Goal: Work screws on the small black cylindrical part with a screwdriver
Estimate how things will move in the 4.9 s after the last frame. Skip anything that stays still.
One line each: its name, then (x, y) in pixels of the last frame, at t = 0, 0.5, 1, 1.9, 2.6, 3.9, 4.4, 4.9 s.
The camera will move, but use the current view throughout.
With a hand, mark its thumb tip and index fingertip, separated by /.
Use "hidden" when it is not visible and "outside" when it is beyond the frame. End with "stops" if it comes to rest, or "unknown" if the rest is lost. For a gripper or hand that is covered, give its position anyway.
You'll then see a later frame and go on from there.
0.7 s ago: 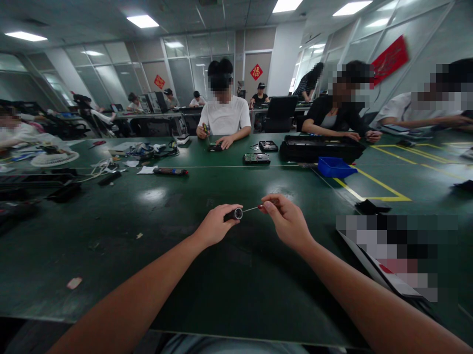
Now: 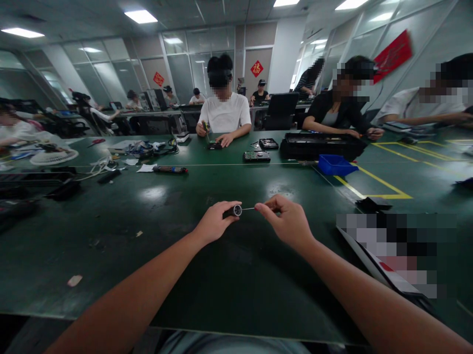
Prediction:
small red-handled screwdriver: (256, 208) (257, 209) (258, 206) (260, 203) (258, 208) (259, 204) (263, 203) (259, 203)
right hand: (258, 205)/(264, 211) (263, 201)/(257, 204) (264, 201)/(260, 197) (271, 192)/(266, 197) (261, 201)/(268, 213) (269, 195)/(264, 198) (275, 191)/(269, 197) (270, 193)/(265, 196)

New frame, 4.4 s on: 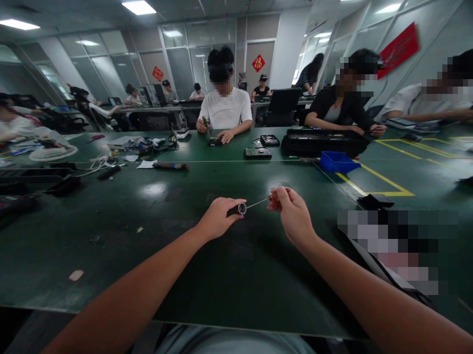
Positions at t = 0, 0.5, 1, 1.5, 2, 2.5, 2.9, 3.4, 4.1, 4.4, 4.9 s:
right hand: (276, 187)/(271, 193) (271, 190)/(266, 193) (272, 190)/(267, 194) (267, 192)/(270, 205) (265, 198)/(260, 201) (268, 197)/(260, 201) (275, 188)/(268, 194) (272, 189)/(267, 194) (265, 197)/(263, 199) (266, 196)/(261, 201) (264, 197)/(261, 194)

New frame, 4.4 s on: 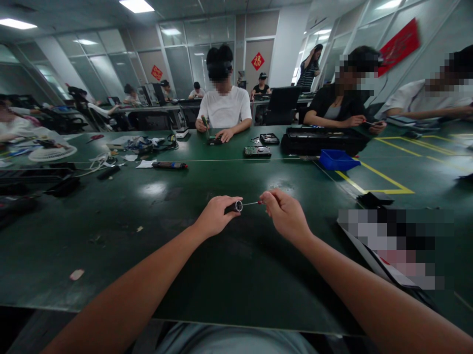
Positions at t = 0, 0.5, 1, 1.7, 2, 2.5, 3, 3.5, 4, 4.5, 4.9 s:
small black cylindrical part: (235, 206) (235, 207) (239, 208) (236, 205) (236, 205) (235, 206) (236, 206) (235, 206) (235, 206) (234, 207) (224, 193)
small round metal cap: hidden hidden hidden hidden hidden hidden hidden hidden hidden (241, 215) (231, 215)
left hand: (240, 213)/(244, 199) (239, 213)/(243, 200) (241, 212)/(247, 199) (239, 210)/(244, 197) (240, 210)/(244, 197) (239, 210)/(244, 198) (240, 211)/(244, 197) (239, 211)/(243, 198) (239, 212)/(243, 199) (239, 212)/(243, 198) (230, 197)/(230, 187)
right hand: (265, 194)/(260, 199) (263, 195)/(260, 193) (275, 185)/(272, 194) (268, 191)/(264, 195) (269, 190)/(265, 195) (266, 192)/(262, 196) (265, 193)/(262, 196) (271, 191)/(266, 194) (269, 192)/(264, 196) stops

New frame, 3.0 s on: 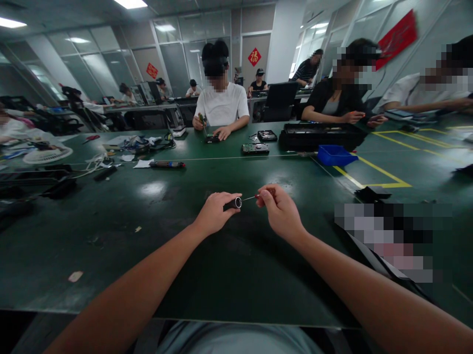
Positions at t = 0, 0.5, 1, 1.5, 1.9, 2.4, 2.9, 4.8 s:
small black cylindrical part: (234, 204) (233, 204) (233, 204) (233, 204) (222, 191) (223, 205) (222, 205) hidden
small round metal cap: hidden hidden hidden (240, 212) (229, 213) (229, 213) hidden hidden
left hand: (238, 208)/(242, 195) (238, 209)/(242, 196) (237, 209)/(241, 197) (237, 210)/(241, 196) (228, 195)/(228, 185) (232, 207)/(234, 205) (233, 212)/(231, 208) unknown

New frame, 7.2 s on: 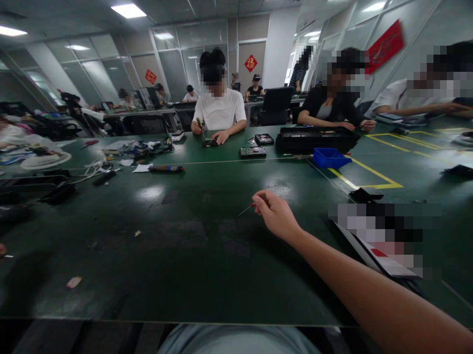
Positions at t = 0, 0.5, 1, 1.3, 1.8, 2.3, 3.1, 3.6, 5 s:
small black cylindrical part: hidden hidden (39, 215) (119, 189) (185, 202) (238, 213) (231, 204) stops
right hand: (255, 197)/(253, 203) (255, 197)/(252, 202) (255, 197)/(252, 203) (255, 197)/(252, 202) (260, 192)/(258, 196) (258, 193)/(259, 205) (266, 190)/(260, 190) (260, 191)/(268, 208) (256, 196)/(263, 214)

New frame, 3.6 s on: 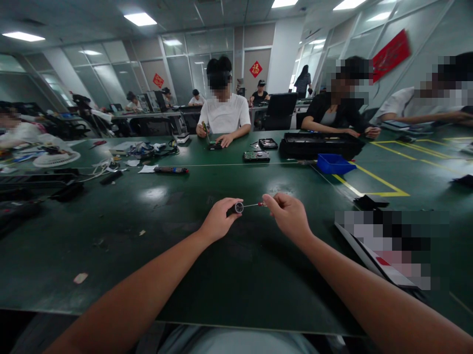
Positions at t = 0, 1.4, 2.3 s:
right hand: (264, 195)/(272, 212) (260, 200)/(267, 218) (262, 199)/(258, 198)

